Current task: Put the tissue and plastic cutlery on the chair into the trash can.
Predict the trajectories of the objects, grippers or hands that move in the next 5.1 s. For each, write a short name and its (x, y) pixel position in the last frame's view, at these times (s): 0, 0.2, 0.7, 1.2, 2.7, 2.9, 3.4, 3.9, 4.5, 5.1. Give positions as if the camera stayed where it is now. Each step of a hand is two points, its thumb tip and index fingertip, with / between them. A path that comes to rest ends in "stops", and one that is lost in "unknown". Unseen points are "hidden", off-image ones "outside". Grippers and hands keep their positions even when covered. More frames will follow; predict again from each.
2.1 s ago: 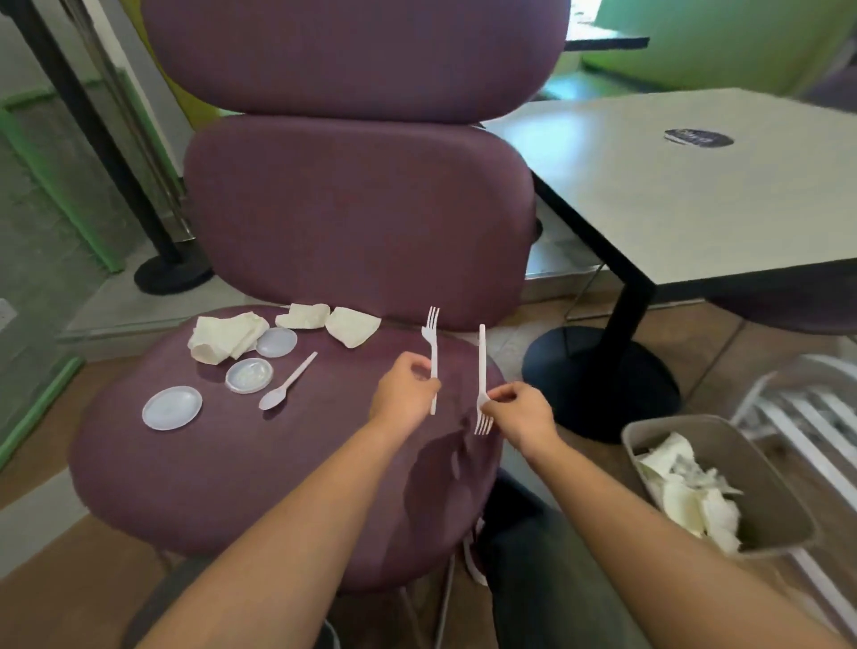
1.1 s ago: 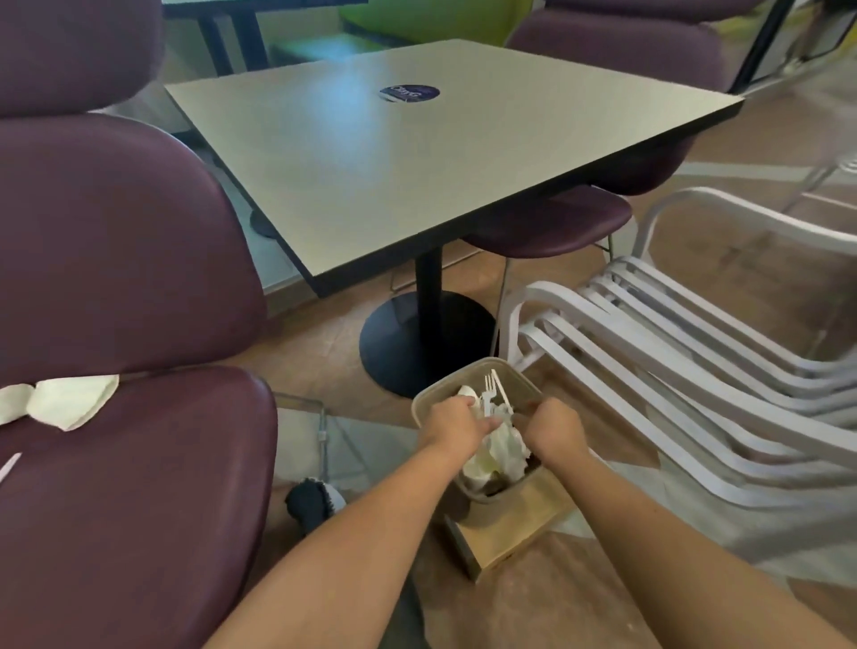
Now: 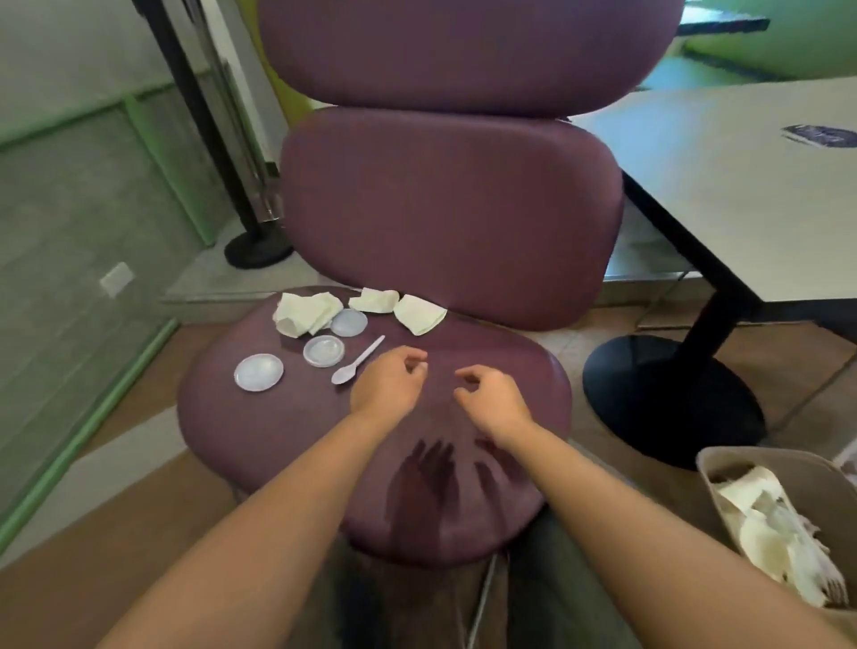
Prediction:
white plastic spoon: (356, 363) (356, 363) (356, 363) (356, 369) (845, 499) (853, 515) outside hidden hidden hidden
round clear plastic lid: (258, 372) (258, 372) (258, 372) (266, 367) (754, 499) (780, 510) (809, 521) stops
left hand: (421, 361)/(424, 354) (346, 372)/(353, 364) (269, 378)/(251, 358) (261, 380)/(261, 345) (769, 497)/(772, 472) (809, 515)/(785, 468) (687, 423)/(682, 398) (457, 343)/(457, 329) (343, 355)/(325, 341) (339, 359)/(303, 332)
right hand: (459, 390)/(455, 373) (407, 387)/(402, 372) (361, 375)/(355, 372) (366, 367)/(355, 358) (846, 528)/(841, 516) (843, 532)/(839, 519) (727, 454)/(718, 432) (501, 364)/(497, 349) (385, 346)/(386, 338) (339, 321)/(372, 320)

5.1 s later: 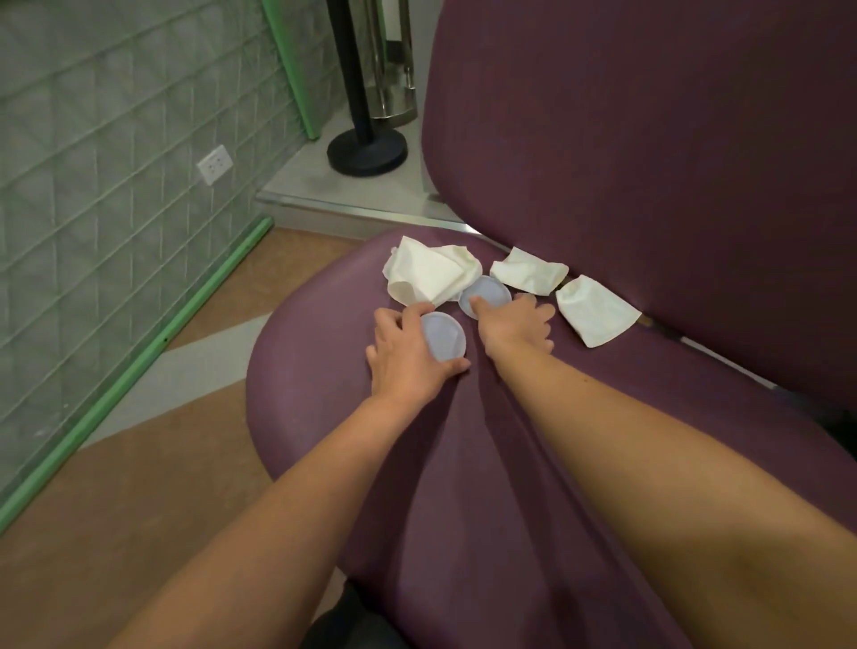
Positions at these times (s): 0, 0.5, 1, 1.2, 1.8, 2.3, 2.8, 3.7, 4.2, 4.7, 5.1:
round clear plastic lid: (441, 339) (450, 355) (657, 428) (855, 544) outside hidden hidden hidden hidden hidden hidden
round clear plastic lid: (483, 296) (514, 329) (759, 451) outside outside hidden hidden hidden hidden hidden hidden
small crumpled white paper: (529, 272) (529, 272) (529, 272) (529, 272) (529, 272) (529, 272) (529, 272) (529, 272) (541, 273) (601, 293) outside
flattened white paper: (596, 310) (596, 310) (596, 310) (596, 310) (596, 310) (596, 310) (596, 310) (596, 310) (588, 305) (698, 352) outside
left hand: (471, 361)/(426, 306) (447, 360)/(439, 325) (662, 448)/(678, 388) outside outside outside outside (543, 323)/(538, 289) (547, 293)/(537, 255) (633, 319)/(577, 281) outside
right hand: (476, 296)/(519, 302) (532, 341)/(548, 328) (810, 478)/(833, 468) outside outside outside outside (598, 356)/(615, 324) (603, 333)/(604, 311) (733, 362)/(737, 375) outside

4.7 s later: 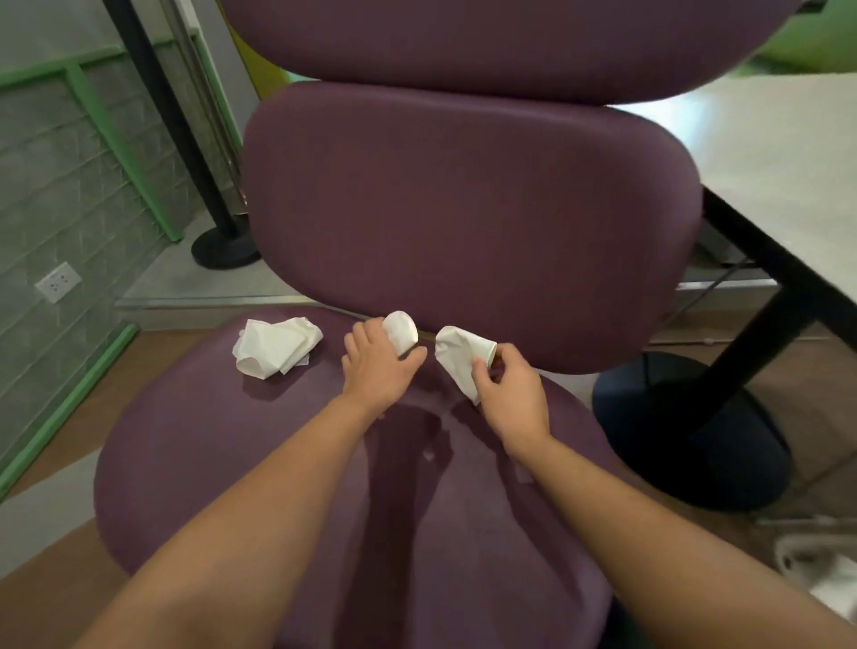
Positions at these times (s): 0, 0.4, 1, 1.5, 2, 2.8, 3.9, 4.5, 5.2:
small crumpled white paper: (399, 332) (578, 422) outside outside outside hidden hidden hidden hidden
flattened white paper: (463, 359) (654, 463) outside hidden hidden hidden hidden hidden hidden
folded white paper: (266, 347) (266, 347) (266, 347) (266, 347) (266, 347) (266, 347) (254, 344) (287, 362) (700, 496)
folded white paper: (303, 339) (303, 339) (303, 339) (303, 339) (303, 339) (303, 339) (299, 341) (363, 381) (764, 569)
left hand: (420, 346)/(381, 327) (601, 404)/(571, 379) outside/(840, 530) outside (833, 546)/(819, 510) (388, 388)/(379, 361) (254, 343)/(223, 343) (299, 362)/(263, 354) (698, 515)/(645, 449)
right hand: (477, 360)/(484, 368) (693, 476)/(700, 462) outside outside outside (429, 401)/(438, 373) (306, 330)/(315, 333) (382, 364)/(391, 350) (835, 567)/(842, 550)

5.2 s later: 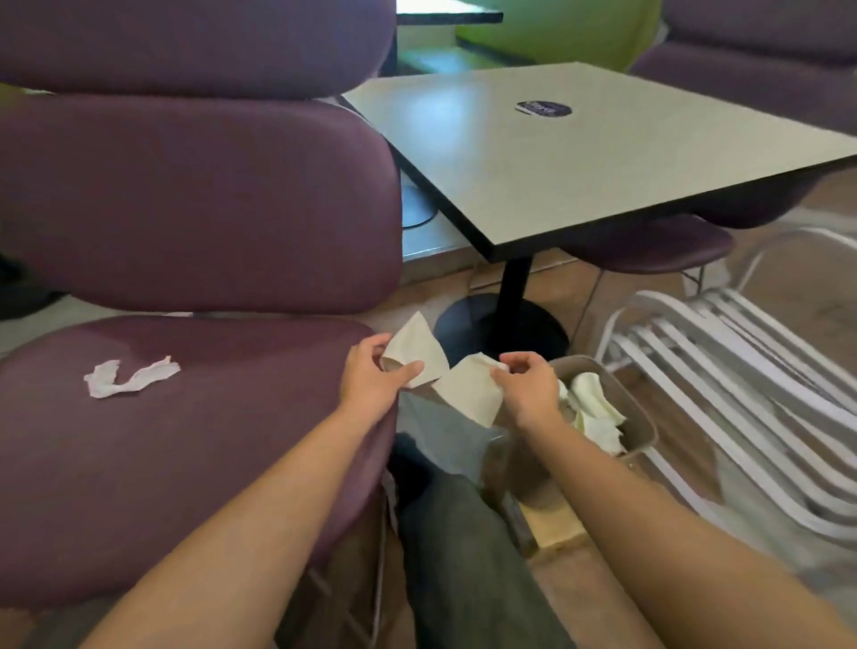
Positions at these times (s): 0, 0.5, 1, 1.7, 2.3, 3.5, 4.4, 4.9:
folded white paper: (416, 351) (519, 368) (574, 379) (568, 428) stops
folded white paper: (473, 387) (563, 407) (594, 439) hidden hidden hidden hidden hidden
thin white tissue scrap: (131, 380) (131, 380) (131, 380) (131, 380) (131, 380) (201, 383) (484, 377) hidden
left hand: (419, 363)/(390, 336) (517, 380)/(488, 356) (560, 377)/(537, 364) (490, 357)/(479, 347) (241, 366)/(228, 350) (178, 382)/(179, 375) (480, 367)/(477, 356) (581, 374)/(582, 366)
right hand: (497, 367)/(502, 357) (587, 387)/(595, 383) (595, 387)/(598, 377) (525, 371)/(528, 351) (272, 364)/(279, 339) (180, 375)/(176, 359) (479, 371)/(477, 364) (607, 384)/(605, 380)

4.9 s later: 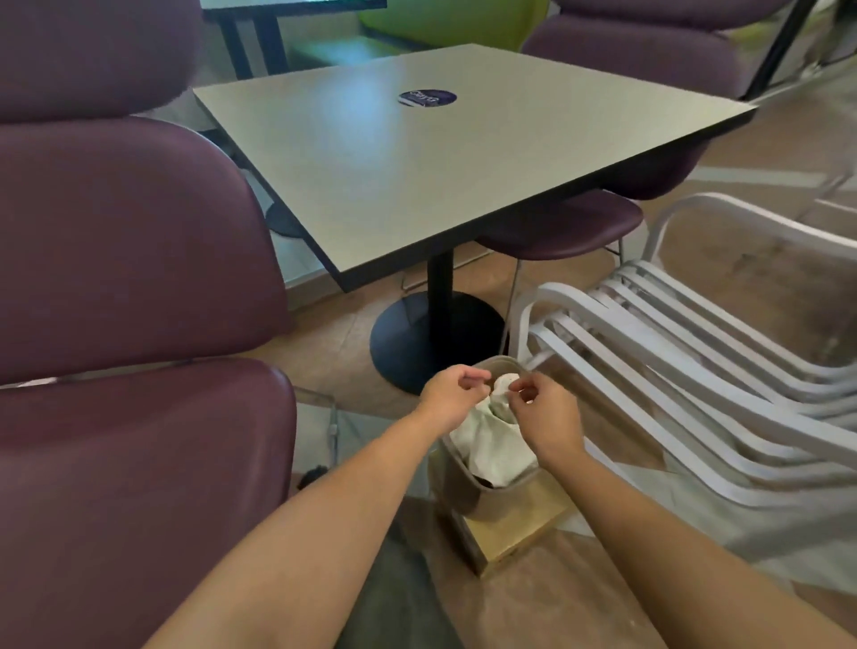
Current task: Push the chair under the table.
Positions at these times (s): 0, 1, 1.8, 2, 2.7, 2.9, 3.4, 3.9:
purple padded chair: (134, 355) (134, 355) (134, 355) (134, 355) (134, 355) (144, 277) (144, 284) (61, 302)
left hand: (487, 386)/(490, 376) (214, 393)/(183, 354) outside outside outside outside outside outside
right hand: (515, 393)/(513, 388) (238, 393)/(269, 352) outside outside outside outside outside outside

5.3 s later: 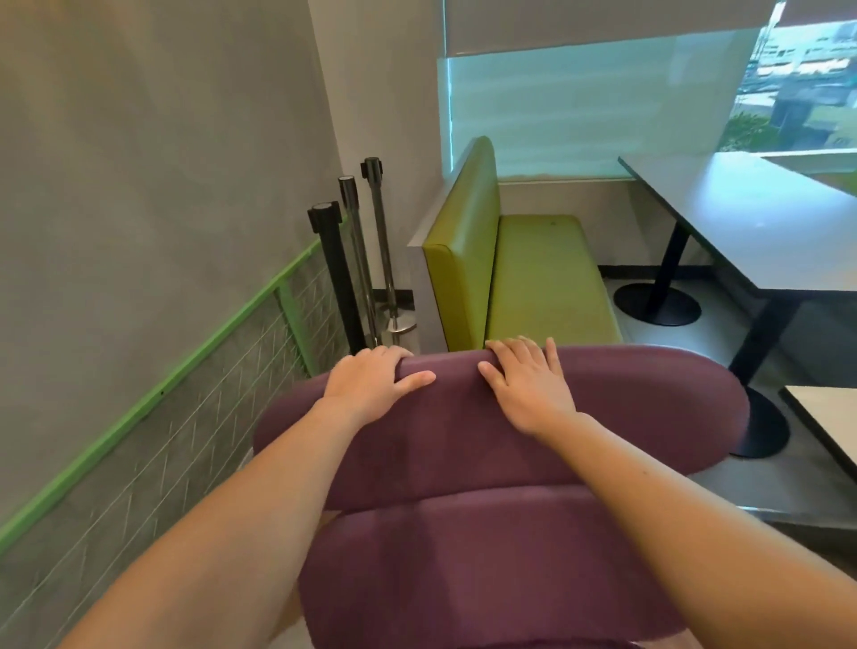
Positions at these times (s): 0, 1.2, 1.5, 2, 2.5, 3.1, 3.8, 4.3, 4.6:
purple padded chair: (489, 562) (409, 622) (402, 630) (433, 630) outside outside outside outside outside
left hand: (432, 371)/(412, 357) (228, 451)/(216, 445) (185, 473)/(191, 471) (145, 500)/(189, 475) outside/(51, 561) outside outside unknown
right hand: (486, 361)/(490, 338) (293, 424)/(311, 387) (263, 439)/(297, 402) (192, 512)/(253, 500) (55, 605)/(144, 572) outside unknown

